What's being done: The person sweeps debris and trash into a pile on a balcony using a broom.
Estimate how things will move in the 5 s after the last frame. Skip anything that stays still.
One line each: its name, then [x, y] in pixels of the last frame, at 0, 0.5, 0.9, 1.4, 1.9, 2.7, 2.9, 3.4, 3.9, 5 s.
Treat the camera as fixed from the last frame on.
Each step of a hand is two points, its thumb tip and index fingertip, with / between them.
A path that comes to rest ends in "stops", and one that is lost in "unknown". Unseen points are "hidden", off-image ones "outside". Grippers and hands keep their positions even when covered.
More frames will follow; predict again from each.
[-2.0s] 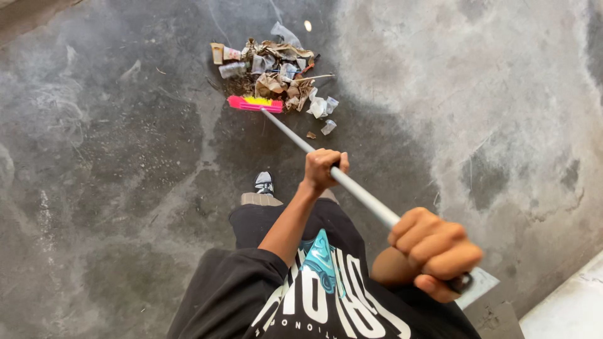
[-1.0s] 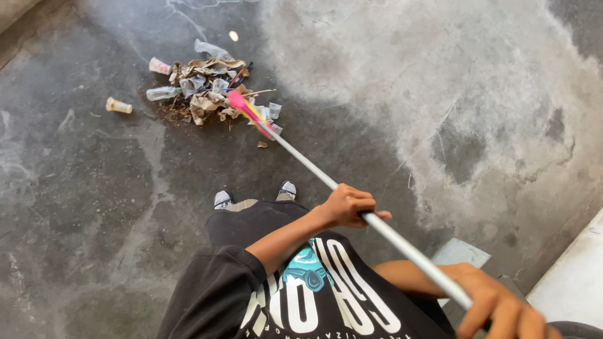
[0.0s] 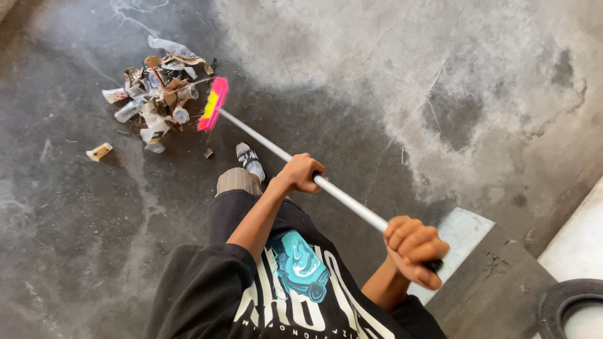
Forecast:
pink and yellow broom with gray handle: [288, 158] [278, 46] outside outside outside outside outside outside outside outside
pile of paper, leaves and plastic trash: [162, 92] outside outside [152, 80] [152, 80] [152, 80] outside outside [164, 115] [164, 115]
white plastic cup with pink label: [114, 95] [111, 90] [111, 90] [111, 90] [111, 90] [111, 90] [111, 90] [25, 37] outside outside
crumpled white wrapper: [154, 130] [150, 145] stops
left hand: [322, 180]/[312, 179] [318, 91]/[307, 95] [245, 42]/[238, 51] outside outside outside outside outside outside outside
right hand: [418, 270]/[410, 260] [300, 140]/[304, 140] outside outside outside outside outside outside outside outside

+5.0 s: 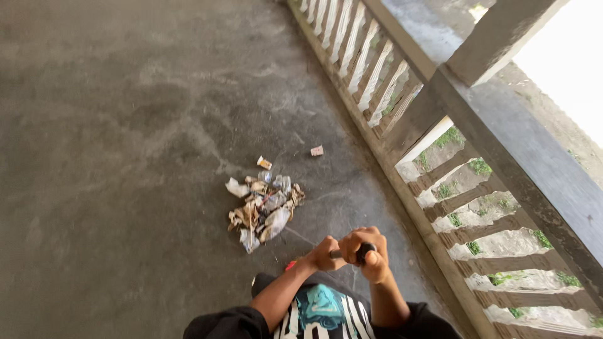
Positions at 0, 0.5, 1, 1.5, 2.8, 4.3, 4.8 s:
pink and yellow broom with gray handle: [325, 256] [313, 231] [325, 230] [383, 208] [393, 145] [355, 89] [380, 61]
pile of paper, leaves and plastic trash: [265, 209] [261, 197] [289, 194] [359, 152] [262, 202] stops
left hand: [348, 260]/[341, 260] [340, 236]/[326, 245] [335, 229]/[328, 234] [394, 217]/[384, 224] [410, 172]/[398, 177] [352, 104]/[348, 113] [381, 78]/[377, 87]
right hand: [373, 255]/[355, 259] [399, 289]/[373, 288] [373, 218]/[356, 229] [505, 208]/[477, 220] [478, 140]/[450, 156] [411, 53]/[398, 73] [425, 29]/[414, 48]

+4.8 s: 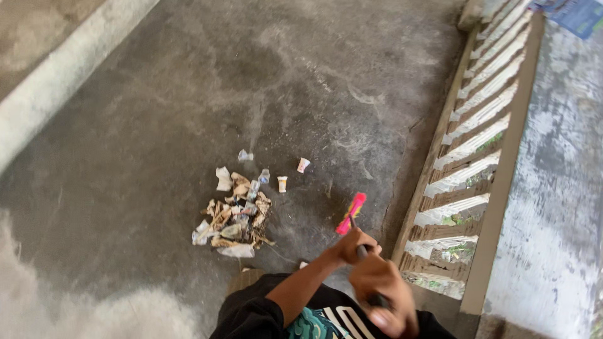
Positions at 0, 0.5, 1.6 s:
pink and yellow broom with gray handle: [359, 243] [303, 239] [175, 276]
pile of paper, leaves and plastic trash: [237, 218] [218, 217] [108, 239]
plastic cup with yellow label: [283, 185] [258, 183] [188, 207]
left hand: [377, 249]/[364, 253] [335, 250]/[336, 246] [242, 264]/[241, 268]
right hand: [378, 306]/[368, 298] [400, 289]/[388, 292] outside/[222, 326]

